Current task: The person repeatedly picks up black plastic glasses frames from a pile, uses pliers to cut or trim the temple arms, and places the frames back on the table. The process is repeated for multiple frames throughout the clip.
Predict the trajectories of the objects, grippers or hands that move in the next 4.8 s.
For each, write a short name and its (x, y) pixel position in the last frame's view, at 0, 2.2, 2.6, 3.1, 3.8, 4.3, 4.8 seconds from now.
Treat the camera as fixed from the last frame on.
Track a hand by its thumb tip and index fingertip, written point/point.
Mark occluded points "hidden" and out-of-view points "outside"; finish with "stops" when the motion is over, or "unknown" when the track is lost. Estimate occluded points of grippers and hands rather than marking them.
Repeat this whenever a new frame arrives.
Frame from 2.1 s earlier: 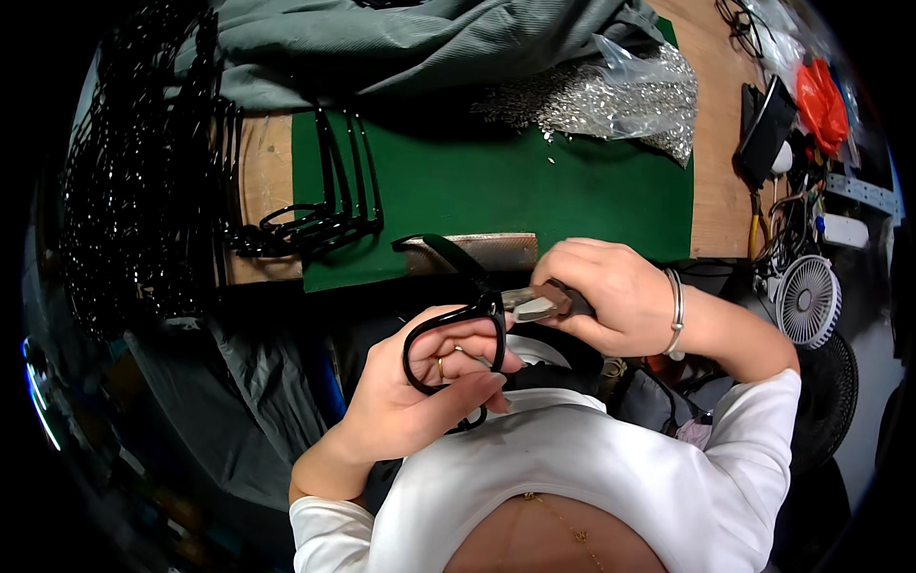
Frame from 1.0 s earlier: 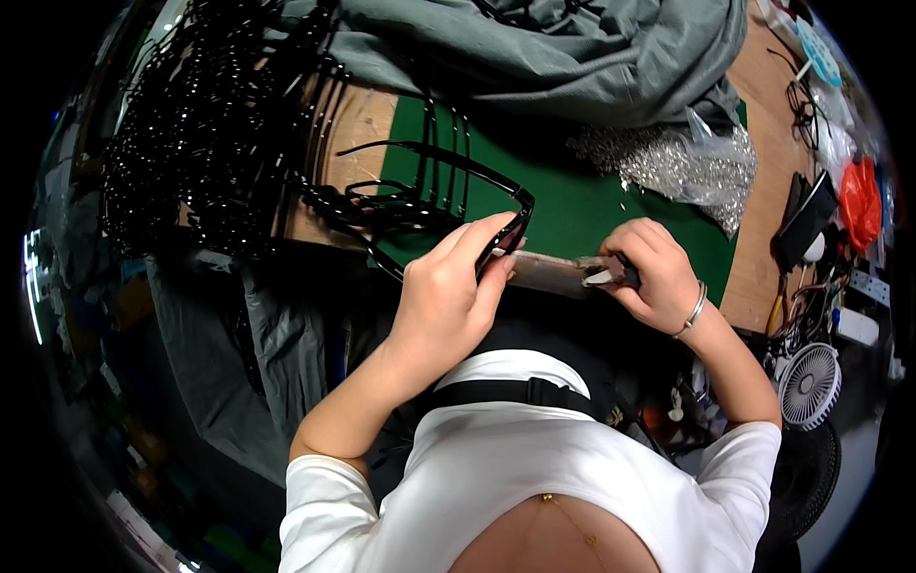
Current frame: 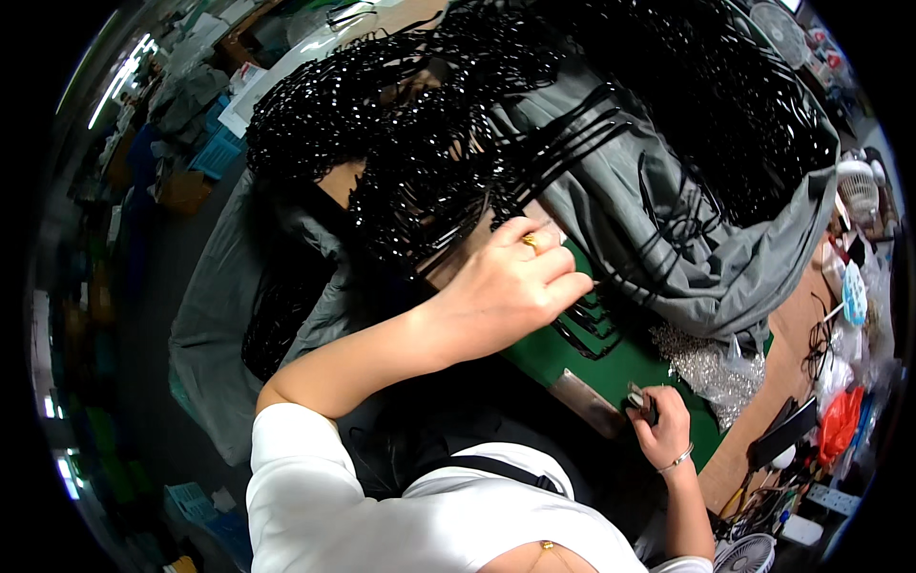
metal pliers with dark handles: (643, 404) (631, 388) (667, 375) (669, 374) (677, 400) (631, 450) (617, 440)
black plastic glasses frame: hidden (589, 294) (618, 332) (625, 333) (657, 348) (646, 344) (641, 351)
left hand: (556, 294)/(578, 285) (560, 297)/(577, 279) (599, 421)/(595, 314) (605, 418)/(618, 334) (628, 430)/(644, 344) (609, 441)/(626, 334) (610, 431)/(623, 338)
right hand: (634, 413)/(646, 402) (646, 407)/(659, 378) (666, 395)/(672, 389) (663, 391)/(670, 389) (645, 417)/(638, 418) (618, 466)/(616, 459) (610, 458)/(617, 457)

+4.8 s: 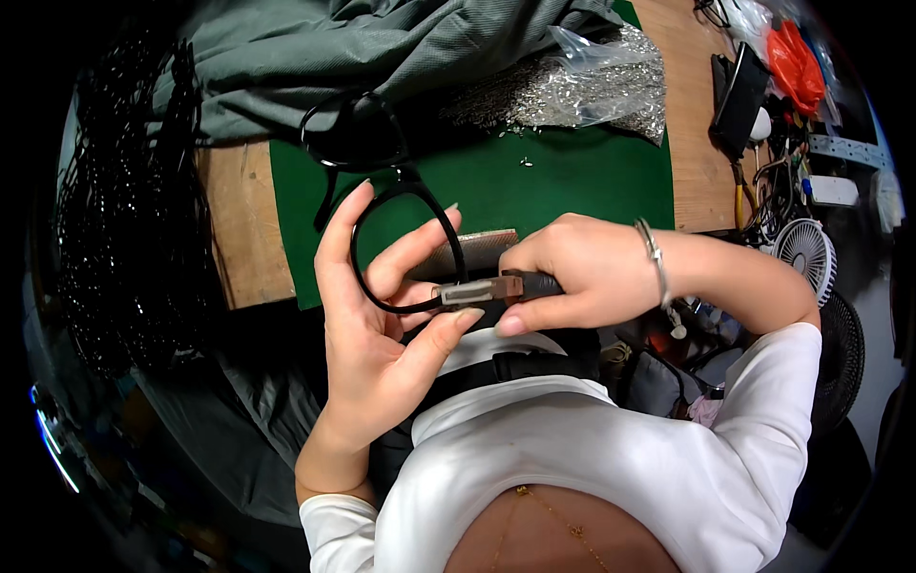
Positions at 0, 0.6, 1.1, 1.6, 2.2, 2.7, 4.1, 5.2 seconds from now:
metal pliers with dark handles: (508, 288) (526, 143) (548, 199) (510, 173) (500, 188) (500, 193) (510, 225) outside
black plastic glasses frame: (404, 179) (406, 249) (458, 262) (457, 271) (447, 327) (447, 327) (304, 185) (293, 224)
large grey cloth: (394, 60) (394, 60) (394, 60) (394, 60) (394, 60) (394, 60) (394, 60) (394, 16)
left hand: (468, 307)/(365, 192) (455, 333)/(380, 246) (497, 305)/(455, 246) (498, 311)/(463, 242) (486, 350)/(454, 262) (481, 347)/(455, 265) (334, 219)/(340, 186) outside
right hand: (509, 327)/(535, 297) (541, 166)/(542, 151) (504, 232)/(512, 222) (475, 226)/(476, 227) (470, 249)/(473, 253) (465, 259)/(472, 258) (523, 244)/(521, 213) outside

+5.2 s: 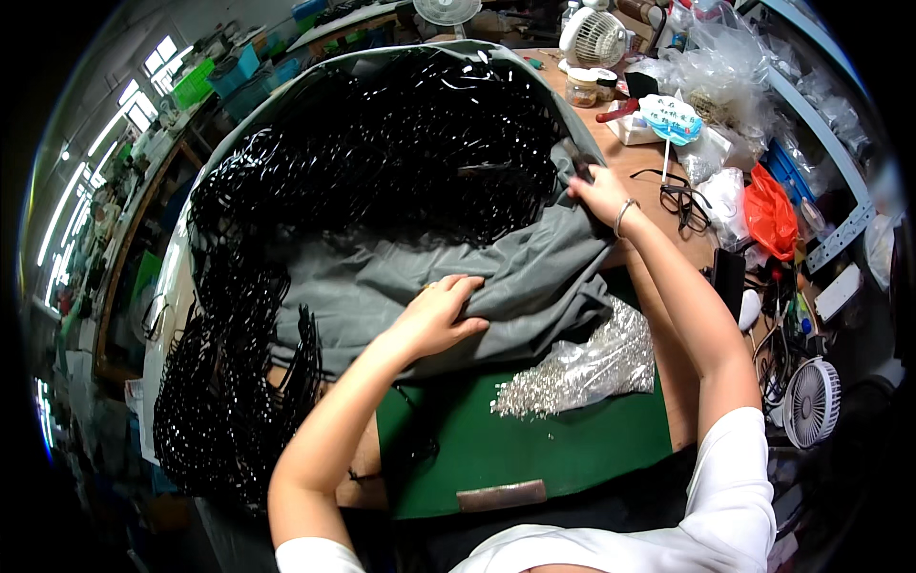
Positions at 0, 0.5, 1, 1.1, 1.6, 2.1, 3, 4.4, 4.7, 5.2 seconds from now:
metal pliers with dark handles: (581, 168) (564, 123) (524, 100) (505, 126) (457, 313) (539, 440) (549, 470) (552, 443) (591, 481) (562, 470)
black plastic glasses frame: hidden hidden hidden hidden hidden hidden (551, 351) (482, 476) (494, 453) (510, 446)
black plastic glasses frame: hidden hidden hidden hidden hidden hidden (600, 287) (559, 398) stops
large grey cloth: (458, 301) (485, 299) (455, 356) stops
large heap of black glasses frames: (401, 150) (401, 150) (431, 143) (414, 155) (417, 196) (434, 239) (434, 239) hidden hidden hidden
left hand: (483, 316)/(478, 272) (443, 69)/(403, 50) (404, 103)/(386, 80) (381, 128)/(357, 101) (350, 233)/(335, 209) (369, 313)/(353, 273) (522, 354)/(527, 347) (521, 536)/(456, 483) (546, 509)/(478, 469) (549, 513)/(493, 461)
right hand: (572, 179)/(575, 183) (549, 118)/(556, 127) (500, 119)/(503, 110) (483, 154)/(486, 141) (450, 335)/(462, 304) (530, 448)/(526, 426) (553, 484)/(548, 466) (565, 451)/(565, 439) (557, 502)/(560, 491) (543, 504)/(545, 501)

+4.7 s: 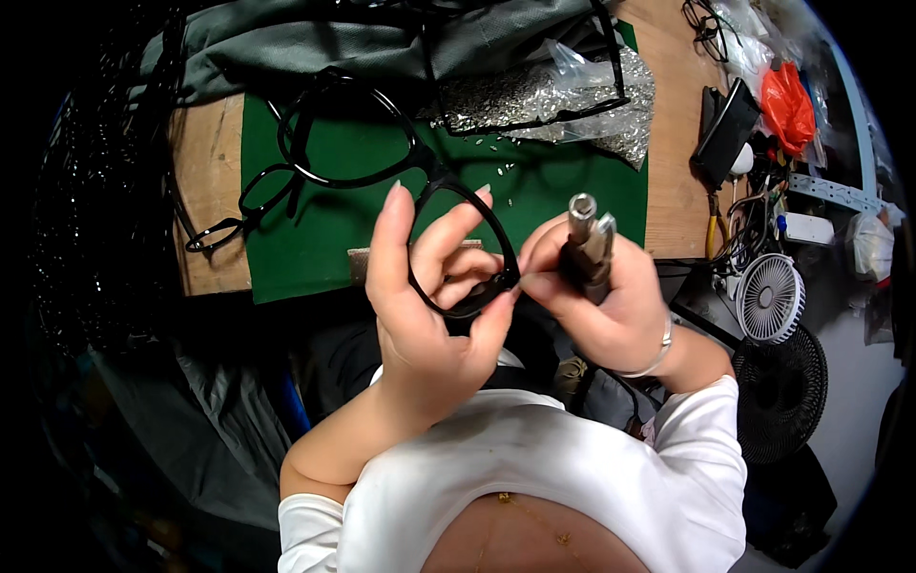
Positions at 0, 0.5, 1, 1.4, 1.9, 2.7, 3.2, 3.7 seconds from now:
metal pliers with dark handles: (590, 251) (552, 217) (523, 329) (496, 317) (543, 206) (499, 187) (526, 202) (509, 209)
black plastic glasses frame: (426, 165) (460, 153) (397, 182) (412, 187) (415, 249) (442, 275) (449, 270) (422, 321)
left hand: (502, 292)/(397, 186) (511, 299)/(427, 175) (466, 367)/(341, 198) (455, 339)/(360, 197) (462, 368)/(393, 253) (461, 322)/(441, 259) (477, 315)/(445, 246) (448, 356)/(426, 267)
right hand: (528, 279)/(533, 261) (514, 276)/(509, 273) (515, 371)/(510, 347) (493, 352)/(521, 325) (537, 229)/(539, 211) (520, 211)/(522, 191) (467, 237)/(473, 235) (463, 275)/(463, 254)

